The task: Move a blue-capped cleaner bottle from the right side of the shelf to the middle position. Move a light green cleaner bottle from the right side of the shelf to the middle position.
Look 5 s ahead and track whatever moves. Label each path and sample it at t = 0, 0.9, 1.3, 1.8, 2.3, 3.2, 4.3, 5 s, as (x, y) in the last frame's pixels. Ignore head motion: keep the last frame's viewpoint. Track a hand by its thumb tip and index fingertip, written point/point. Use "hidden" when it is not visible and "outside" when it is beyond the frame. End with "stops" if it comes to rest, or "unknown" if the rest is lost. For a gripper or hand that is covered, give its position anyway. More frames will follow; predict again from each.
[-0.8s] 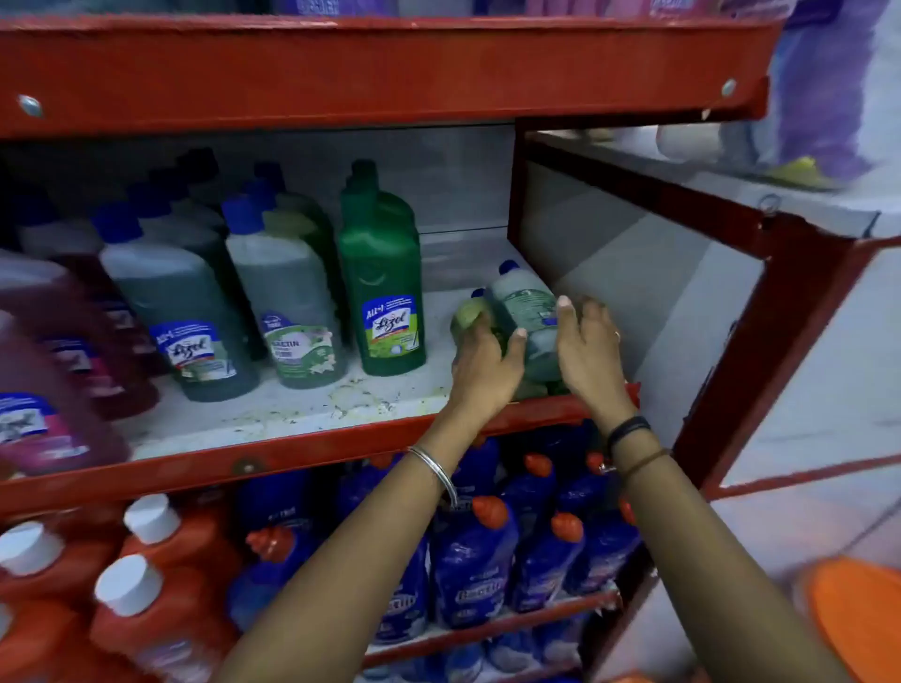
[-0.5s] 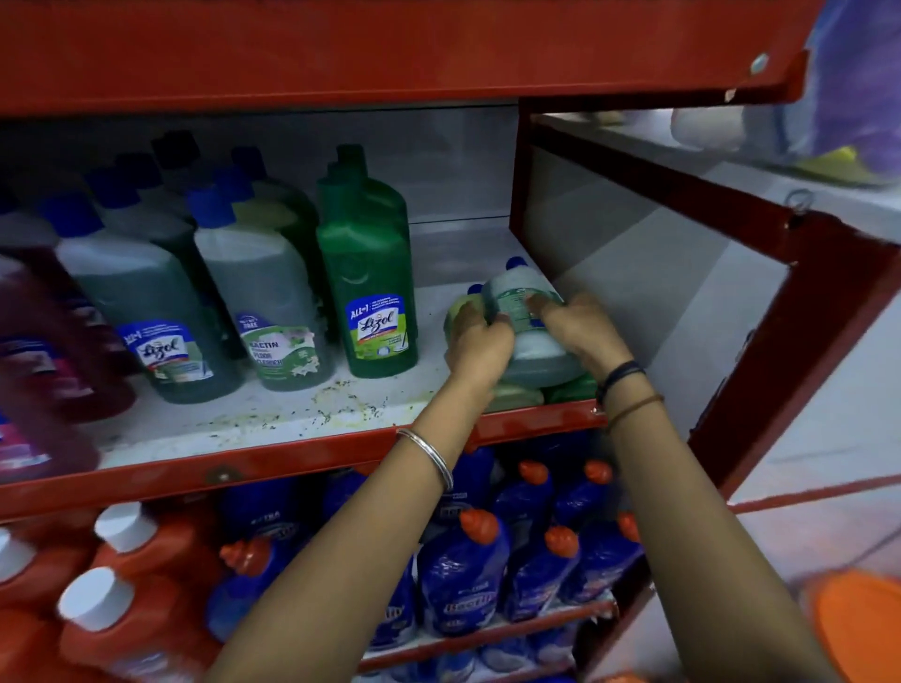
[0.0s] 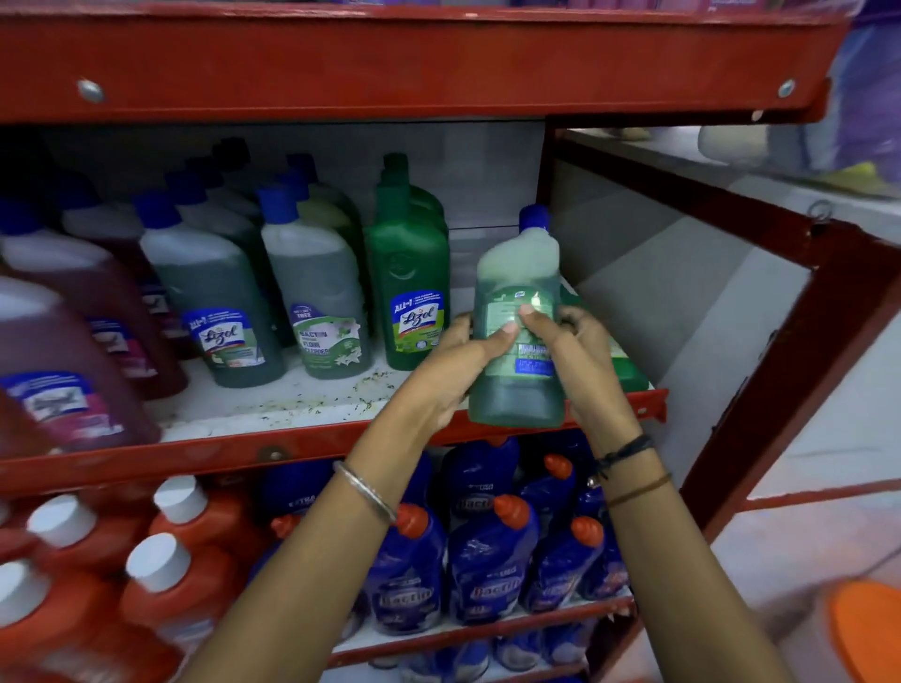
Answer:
blue-capped grey-green Lizol bottle: (517, 324) (207, 331) (190, 325) (217, 324) (188, 318) (188, 330) stops
light green Bactin cleaner bottle: (498, 341) (498, 341) (498, 341) (498, 341) (498, 341) (503, 347) (316, 318) (317, 315)
left hand: (518, 328)/(509, 318) (200, 374)/(170, 333) (173, 383)/(164, 371) (187, 401)/(171, 332) (192, 399)/(140, 333) (517, 327)/(493, 343) (308, 375)/(285, 328) (270, 387)/(275, 340)
right hand: (519, 311)/(516, 311) (198, 365)/(238, 322) (149, 362)/(186, 352) (210, 381)/(234, 339) (227, 374)/(254, 344) (526, 338)/(535, 338) (309, 371)/(326, 325) (296, 347)/(336, 318)

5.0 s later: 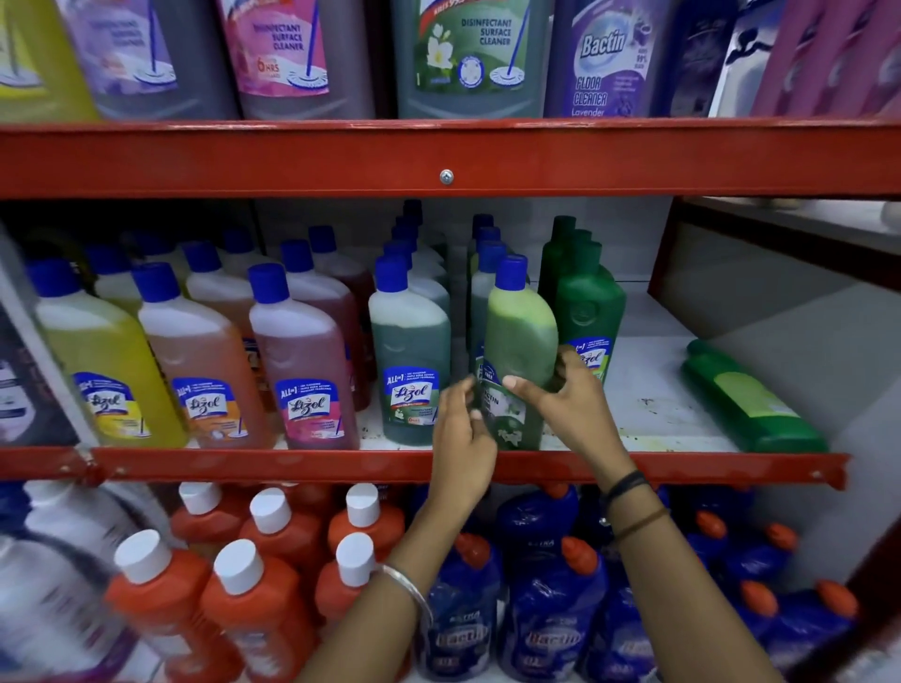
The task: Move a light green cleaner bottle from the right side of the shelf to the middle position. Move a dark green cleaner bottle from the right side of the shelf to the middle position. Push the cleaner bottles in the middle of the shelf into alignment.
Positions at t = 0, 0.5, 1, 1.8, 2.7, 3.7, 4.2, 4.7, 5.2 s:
light green Bactin cleaner bottle: (518, 352) (506, 356) (506, 362) (506, 362) (506, 362) (506, 362) (508, 360) (511, 364) (507, 367)
dark green Lizol bottle: (752, 399) (752, 399) (765, 403) (686, 355) (620, 350) (610, 366) stops
left hand: (475, 412)/(478, 371) (492, 406)/(469, 369) (682, 382)/(678, 351) (698, 407)/(671, 368) (621, 433)/(604, 408) (581, 446)/(567, 366) (483, 390)/(473, 363) (488, 408)/(462, 362) (434, 416)/(454, 379)
right hand: (504, 379)/(528, 356) (523, 378)/(520, 357) (697, 368)/(706, 369) (699, 379)/(714, 358) (605, 382)/(606, 369) (642, 384)/(616, 385) (573, 414)/(544, 380) (587, 395)/(547, 375) (550, 432)/(532, 392)

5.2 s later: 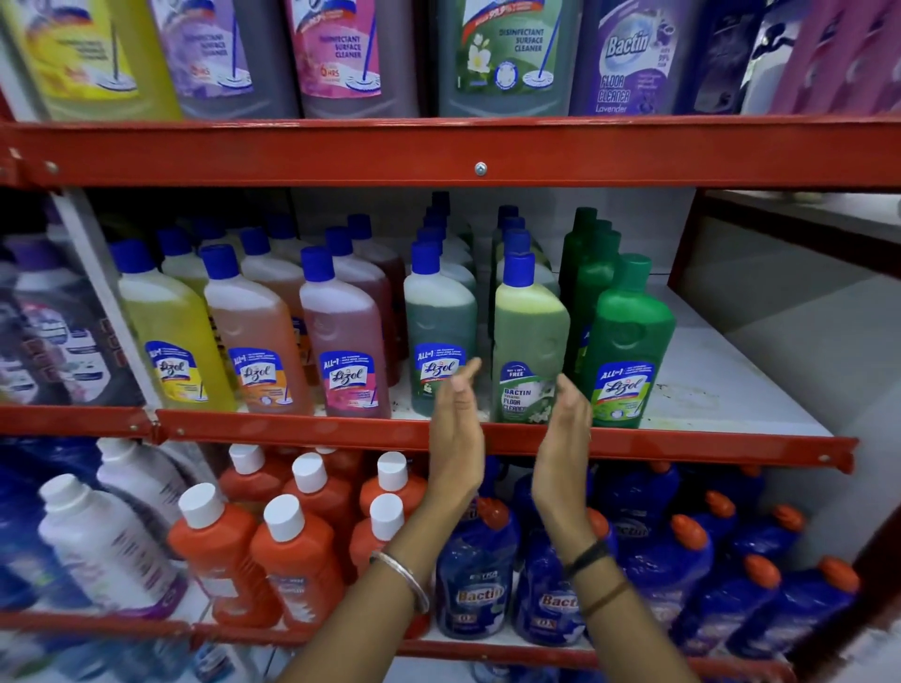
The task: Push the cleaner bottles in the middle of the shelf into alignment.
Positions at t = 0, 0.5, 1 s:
left hand: (465, 377)/(480, 351) (415, 354)/(397, 325) (410, 372)/(393, 336)
right hand: (567, 395)/(550, 366) (476, 349)/(477, 343) (472, 359)/(476, 348)

